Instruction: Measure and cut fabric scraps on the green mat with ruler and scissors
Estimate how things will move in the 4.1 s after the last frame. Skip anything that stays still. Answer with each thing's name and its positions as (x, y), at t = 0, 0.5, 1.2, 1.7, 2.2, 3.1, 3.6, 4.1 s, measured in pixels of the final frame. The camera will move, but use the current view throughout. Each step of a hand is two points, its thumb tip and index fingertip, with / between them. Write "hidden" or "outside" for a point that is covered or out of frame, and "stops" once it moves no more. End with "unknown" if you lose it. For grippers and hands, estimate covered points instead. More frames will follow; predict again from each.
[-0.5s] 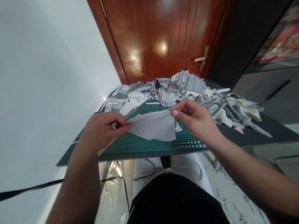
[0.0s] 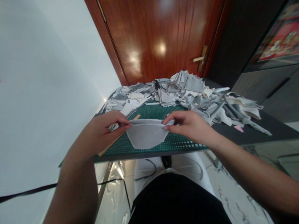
light gray fabric piece: (147, 133) (150, 131) (161, 135) (151, 127) (152, 131) (155, 134) (157, 130) (155, 137)
left hand: (128, 126)/(130, 127) (127, 127)/(123, 126) (143, 117)/(145, 121) (146, 120)/(145, 118) (148, 128)/(148, 123) (142, 130)/(145, 130) (153, 129)/(156, 123) (148, 136)/(150, 128)
right hand: (165, 128)/(163, 126) (166, 120)/(174, 121) (165, 115)/(167, 112) (157, 117)/(160, 114) (157, 124)/(158, 121) (165, 125)/(160, 126) (154, 133)/(151, 127) (158, 133)/(158, 131)

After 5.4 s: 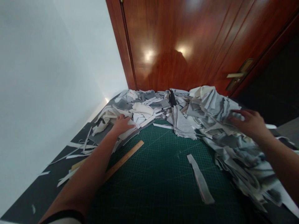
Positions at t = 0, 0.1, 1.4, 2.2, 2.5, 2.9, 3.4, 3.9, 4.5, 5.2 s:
white rectangular fabric piece: (126, 131) (126, 131) (161, 211) (164, 200) (160, 191) (163, 192) (167, 187) (170, 208) (175, 217) (174, 206)
wooden ruler: (121, 162) (121, 162) (121, 162) (121, 162) (121, 169) (146, 210) (129, 189) (128, 201) stops
left hand: (134, 125)/(131, 119) (133, 125)/(131, 120) (140, 198)/(134, 179) (125, 169)/(124, 165) (126, 173)/(124, 169) (156, 192)/(153, 181) (136, 172)/(139, 166) outside/(168, 213) outside/(170, 219) (171, 206)/(172, 201)
right hand: (227, 119)/(231, 113) (225, 120)/(230, 112) (173, 211)/outside (170, 213)/(168, 190) (166, 202)/(164, 181) (166, 204)/(168, 182) (180, 196)/(172, 181) outside/(170, 215) outside (179, 211)/(181, 201)

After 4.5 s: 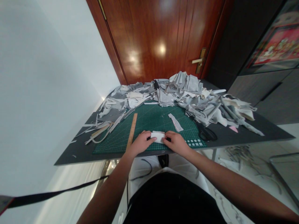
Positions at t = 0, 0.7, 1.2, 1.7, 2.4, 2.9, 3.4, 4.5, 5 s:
white rectangular fabric piece: (158, 137) (158, 136) (158, 137) (159, 138) (160, 136) (159, 123) (190, 81) (185, 91) (185, 91)
left hand: (156, 139)/(156, 140) (157, 136)/(156, 134) (157, 135)/(157, 132) (159, 136)/(158, 133) (160, 138)/(154, 128) (154, 134)/(149, 126) (155, 138)/(158, 134) (156, 141)/(159, 139) (157, 142)/(160, 142)
right hand: (163, 139)/(165, 142) (161, 136)/(161, 132) (158, 135)/(159, 132) (160, 136)/(158, 134) (162, 132)/(162, 132) (162, 123)/(158, 122) (187, 83)/(191, 82) (194, 91)/(198, 84) (195, 136)/(194, 133)

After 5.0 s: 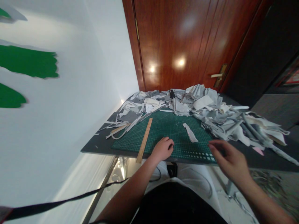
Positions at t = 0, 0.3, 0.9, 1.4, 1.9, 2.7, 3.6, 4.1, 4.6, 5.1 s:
wooden ruler: (145, 139) (145, 139) (145, 139) (145, 139) (145, 139) (145, 139) (146, 138) (158, 137) (162, 135) (163, 135)
black scissors: (221, 147) (221, 147) (221, 147) (221, 147) (221, 147) (221, 147) (219, 143) (195, 137) (180, 130) (182, 133)
left hand: (171, 147)/(174, 148) (170, 147)/(174, 147) (171, 148)/(175, 147) (171, 149)/(174, 147) (171, 149)/(173, 148) (170, 148)/(173, 147) (150, 132)/(148, 129) (158, 132)/(157, 131) (162, 133)/(163, 130) (164, 134)/(164, 130)
right hand: (213, 147)/(211, 144) (192, 151)/(191, 150) (191, 151)/(191, 150) (191, 151)/(191, 150) (191, 151)/(191, 150) (192, 150)/(191, 149) (215, 146)/(223, 145) (195, 144)/(198, 138) (179, 135)/(183, 131) (177, 143)/(181, 134)

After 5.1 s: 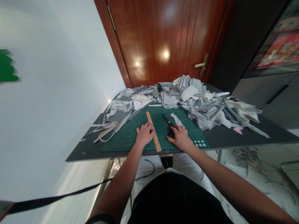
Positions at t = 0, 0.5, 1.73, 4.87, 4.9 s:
right hand: (167, 136)/(170, 127) (165, 136)/(169, 127) (191, 131)/(190, 129) unknown

